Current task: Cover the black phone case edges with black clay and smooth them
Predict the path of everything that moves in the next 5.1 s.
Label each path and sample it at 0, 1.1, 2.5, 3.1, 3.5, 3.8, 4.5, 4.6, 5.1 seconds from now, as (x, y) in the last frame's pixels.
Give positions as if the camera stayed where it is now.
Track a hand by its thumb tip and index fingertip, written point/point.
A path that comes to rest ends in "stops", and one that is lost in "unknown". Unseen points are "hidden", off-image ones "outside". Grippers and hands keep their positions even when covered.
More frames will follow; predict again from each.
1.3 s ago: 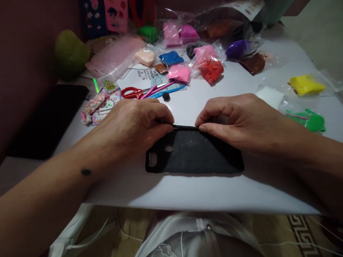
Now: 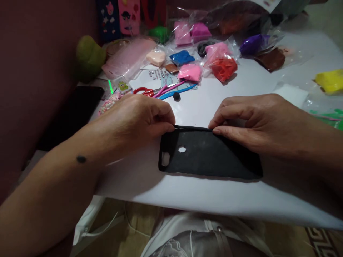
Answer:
black phone case: (210, 153) (209, 155) (227, 158) (226, 141) (229, 144) (231, 145) (232, 147) (232, 148) (233, 145)
left hand: (169, 124)/(172, 129) (166, 137)/(167, 128) (177, 139)/(166, 117) (179, 118)/(187, 96) (239, 116)/(238, 121) (245, 120)/(243, 126) (252, 123)/(247, 130) (250, 124)/(248, 129) (226, 119)/(232, 119)
right hand: (217, 127)/(212, 134) (231, 150)/(235, 137) (240, 128)/(226, 136) (233, 120)/(235, 128) (231, 125)/(232, 129) (236, 128)/(240, 128) (232, 129)/(235, 130) (231, 128)/(235, 130) (229, 124)/(235, 127)

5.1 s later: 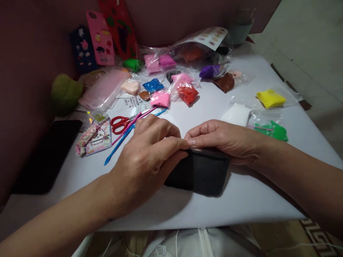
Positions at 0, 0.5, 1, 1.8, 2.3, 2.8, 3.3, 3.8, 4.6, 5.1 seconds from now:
black phone case: (190, 170) (187, 169) (186, 169) (184, 166) (188, 171) (192, 174) (193, 169) (193, 164) (198, 175) (196, 174)
left hand: (183, 148)/(188, 147) (172, 143)/(177, 141) (175, 145)/(178, 146) (166, 145)/(168, 142) (170, 145)/(175, 146) (175, 147)/(181, 146) (172, 146)/(174, 145) (168, 140)/(169, 137) (169, 142)/(173, 144) (166, 137)/(168, 132)
right hand: (187, 151)/(191, 153) (184, 149)/(187, 152) (181, 146)/(186, 153) (184, 143)/(188, 151) (180, 152)/(188, 153) (181, 156)/(183, 156) (181, 149)/(183, 154) (183, 144)/(187, 149) (181, 147)/(191, 151) (182, 140)/(194, 146)

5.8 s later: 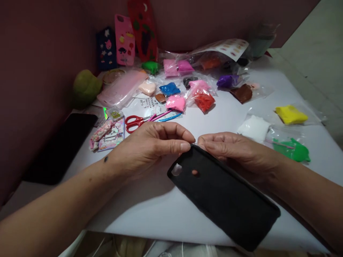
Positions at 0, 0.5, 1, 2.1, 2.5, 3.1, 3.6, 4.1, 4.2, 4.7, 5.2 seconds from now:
black phone case: (223, 194) (220, 200) (222, 200) (220, 196) (221, 197) (225, 202) (225, 201) (232, 205) (232, 205) (228, 196) (229, 197)
left hand: (195, 147)/(194, 143) (194, 153)/(198, 151) (190, 150)/(197, 153) (193, 144)/(195, 148) (193, 148)/(194, 150) (193, 146)/(195, 150) (193, 148)/(197, 147) (192, 150)/(190, 157) (191, 148)/(191, 155) (190, 149)/(198, 141) (195, 150)/(201, 145)
right hand: (200, 145)/(207, 158) (195, 148)/(195, 158) (196, 152)/(198, 159) (196, 146)/(198, 156) (199, 142)/(198, 157) (198, 145)/(197, 158) (198, 143)/(197, 159) (196, 147)/(200, 159) (196, 147)/(199, 160) (201, 137)/(199, 154) (199, 138)/(200, 155)

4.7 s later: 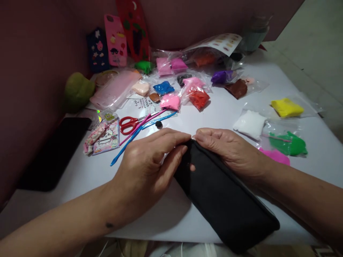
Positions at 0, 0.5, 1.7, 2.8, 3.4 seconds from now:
black phone case: (222, 194) (224, 195) (223, 204) (224, 199) (222, 195)
left hand: (184, 148)/(192, 139) (189, 149)/(195, 143) (196, 152)/(195, 147) (210, 151)/(200, 146) (202, 146)/(198, 141)
right hand: (194, 135)/(192, 153) (192, 136)/(194, 153) (190, 142)/(193, 156) (196, 148)/(202, 155) (200, 151)/(204, 152)

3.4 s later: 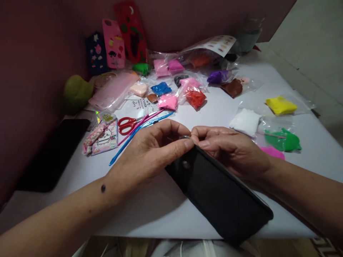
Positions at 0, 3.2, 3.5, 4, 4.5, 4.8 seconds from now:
pink sculpting tool: (138, 126) (136, 106) (148, 114) (165, 138) (172, 140) (137, 113)
left hand: (197, 143)/(194, 138) (145, 112)/(144, 107) (168, 119)/(168, 124) (192, 146)/(194, 148) (193, 146)/(193, 156) (168, 126)/(185, 132)

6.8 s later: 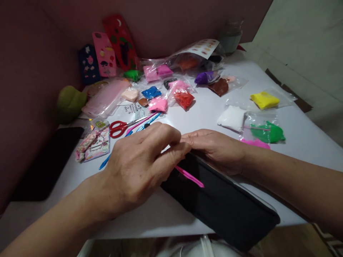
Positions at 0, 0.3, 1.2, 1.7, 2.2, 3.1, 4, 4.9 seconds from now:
black phone case: (217, 201) (219, 203) (203, 190) (197, 191) (196, 193) (194, 192) stops
pink sculpting tool: (177, 168) (176, 173) (103, 111) (130, 139) (143, 143) (136, 149) (141, 151) (138, 156)
left hand: (180, 154)/(189, 149) (178, 156)/(188, 153) (123, 107)/(149, 118) (160, 139)/(164, 143) (167, 141)/(170, 146) (166, 144)/(173, 147) (170, 148)/(179, 150) (170, 150)/(175, 151)
right hand: (178, 150)/(182, 161) (179, 151)/(185, 160) (176, 136)/(186, 147) (174, 132)/(187, 144) (173, 137)/(188, 145) (173, 135)/(187, 146) (173, 133)/(182, 149) (174, 132)/(187, 145)

